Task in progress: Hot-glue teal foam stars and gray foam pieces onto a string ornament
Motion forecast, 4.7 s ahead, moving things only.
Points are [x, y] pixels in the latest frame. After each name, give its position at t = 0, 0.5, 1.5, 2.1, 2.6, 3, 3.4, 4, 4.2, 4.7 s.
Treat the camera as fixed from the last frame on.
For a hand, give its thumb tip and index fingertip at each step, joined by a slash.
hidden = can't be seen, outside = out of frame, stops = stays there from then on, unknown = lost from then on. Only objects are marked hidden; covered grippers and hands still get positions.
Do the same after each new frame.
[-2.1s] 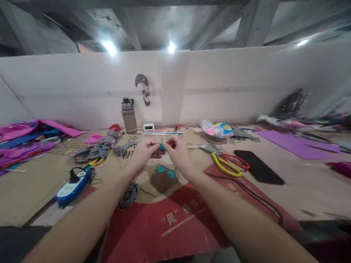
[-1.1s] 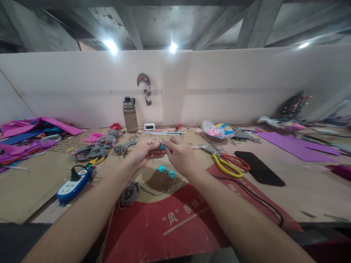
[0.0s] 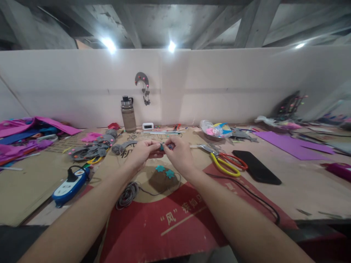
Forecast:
teal foam star on gray string: [162, 147] [160, 146] [162, 146] [161, 146] [159, 146] [159, 144] [153, 139] [151, 138] [151, 138] [142, 134]
blue hot glue gun: hidden hidden hidden hidden hidden hidden [174, 147] [170, 148] [172, 144] [168, 130]
left hand: [162, 145]/[162, 147] [159, 144]/[159, 146] [162, 144]/[162, 144] [163, 143]/[163, 145] [159, 142]/[159, 146] [158, 142]/[158, 143] [150, 138]/[150, 139] [149, 136]/[149, 138] [149, 136]/[148, 138] [141, 133]/[141, 135]
right hand: [165, 145]/[165, 147] [165, 145]/[163, 144] [165, 143]/[166, 147] [164, 144]/[167, 149] [161, 144]/[166, 146] [161, 145]/[164, 147] [159, 153]/[161, 154] [175, 156]/[175, 155] [175, 150]/[175, 150] [165, 143]/[164, 137]

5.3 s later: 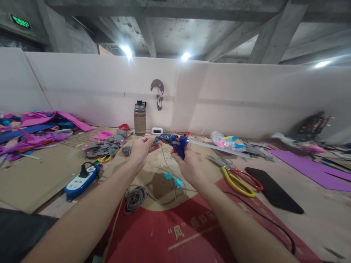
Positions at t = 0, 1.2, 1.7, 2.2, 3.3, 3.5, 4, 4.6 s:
teal foam star on gray string: [157, 139] [157, 139] [156, 138] [160, 139] [168, 146] [167, 147] [167, 145] [169, 148]
blue hot glue gun: [177, 142] [176, 143] [182, 139] [185, 155] [197, 158] stops
left hand: [156, 136]/[156, 138] [158, 136]/[157, 139] [155, 136]/[155, 138] [158, 138]/[158, 139] [168, 144]/[168, 145] [167, 144]/[168, 145] [167, 143]/[166, 146] [172, 147]/[169, 148]
right hand: [174, 153]/[174, 148] [175, 153]/[174, 147] [178, 149]/[179, 145] [188, 154]/[190, 155] [174, 148]/[171, 146] [174, 150]/[168, 146] [171, 152]/[163, 148] [173, 147]/[172, 146]

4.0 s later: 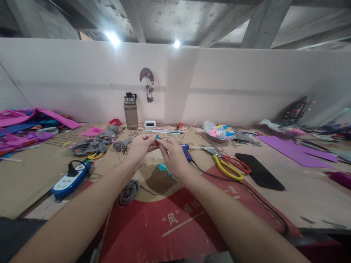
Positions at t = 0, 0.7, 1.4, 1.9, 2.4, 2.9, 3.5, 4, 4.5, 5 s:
teal foam star on gray string: [158, 138] [160, 140] [162, 141] [165, 143] [164, 144] [162, 145] [164, 145] [164, 144] [162, 142] [163, 141]
left hand: [157, 136]/[157, 138] [163, 139]/[160, 141] [163, 139]/[162, 141] [164, 140]/[165, 140] [165, 142]/[164, 143] [163, 142]/[162, 144] [164, 142]/[164, 143] [165, 142]/[164, 142] [162, 139]/[161, 139] [163, 139]/[161, 138]
right hand: [162, 145]/[153, 141] [164, 140]/[164, 139] [164, 139]/[163, 141] [167, 140]/[166, 142] [166, 141]/[165, 143] [164, 142]/[164, 144] [166, 141]/[166, 143] [166, 141]/[166, 144] [166, 141]/[165, 140] [169, 141]/[172, 136]

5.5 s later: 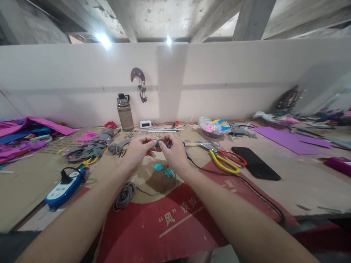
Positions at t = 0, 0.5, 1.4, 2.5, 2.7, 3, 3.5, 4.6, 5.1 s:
teal foam star on gray string: [158, 144] [158, 143] [160, 144] [157, 142] [159, 142] [158, 142] [156, 143] [156, 141] [150, 137]
left hand: [159, 141]/[158, 142] [160, 142]/[159, 142] [160, 142]/[161, 143] [155, 140]/[156, 140] [154, 137]/[157, 140] [154, 138]/[157, 140] [156, 140]/[155, 142] [155, 140]/[155, 139] [150, 137]/[148, 137]
right hand: [161, 142]/[162, 141] [161, 141]/[162, 142] [162, 142]/[163, 142] [161, 140]/[162, 143] [162, 140]/[163, 144] [161, 141]/[162, 146] [160, 141]/[161, 140] [159, 142]/[159, 142] [170, 134]/[170, 136]

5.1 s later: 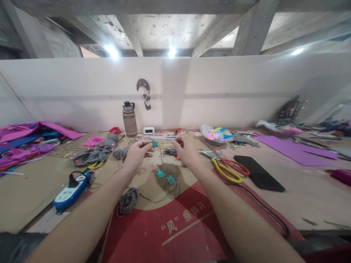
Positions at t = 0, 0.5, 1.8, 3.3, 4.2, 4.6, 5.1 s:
teal foam star on gray string: [155, 144] [151, 142] [148, 140] [149, 142] [160, 149] stops
blue hot glue gun: [172, 152] [177, 153] [169, 137] [177, 136] [182, 150] stops
left hand: [154, 144]/[152, 143] [150, 142]/[149, 142] [146, 141]/[146, 140] [147, 142]/[146, 142] [159, 148]/[158, 148] [161, 149]/[160, 147] [160, 149]/[159, 150]
right hand: [174, 141]/[173, 143] [180, 159]/[181, 159] [170, 149]/[168, 138] [174, 148]/[175, 144] [159, 154]/[160, 152] [164, 151]/[163, 154] [163, 152]/[163, 157]

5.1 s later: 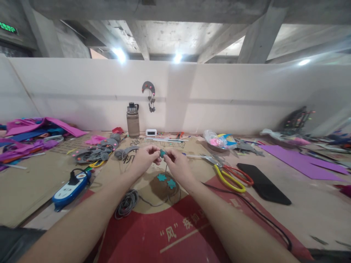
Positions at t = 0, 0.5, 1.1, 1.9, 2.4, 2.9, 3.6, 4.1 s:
teal foam star on gray string: [163, 153] [163, 154] [163, 153] [164, 152] [165, 149] [165, 155] [156, 148] [153, 147]
blue hot glue gun: [184, 154] [184, 154] [184, 154] [184, 154] hidden hidden [177, 156] hidden
left hand: [163, 151]/[162, 152] [163, 152]/[162, 153] [161, 151]/[160, 152] [164, 155]/[161, 155] [164, 153]/[161, 153] [163, 154]/[163, 155] [158, 149]/[154, 151] [153, 147]/[151, 148]
right hand: [165, 155]/[165, 159] [165, 155]/[165, 159] [169, 151]/[167, 154] [167, 152]/[167, 155] [168, 150]/[169, 152] [168, 154]/[168, 157] [178, 161]/[181, 162] unknown

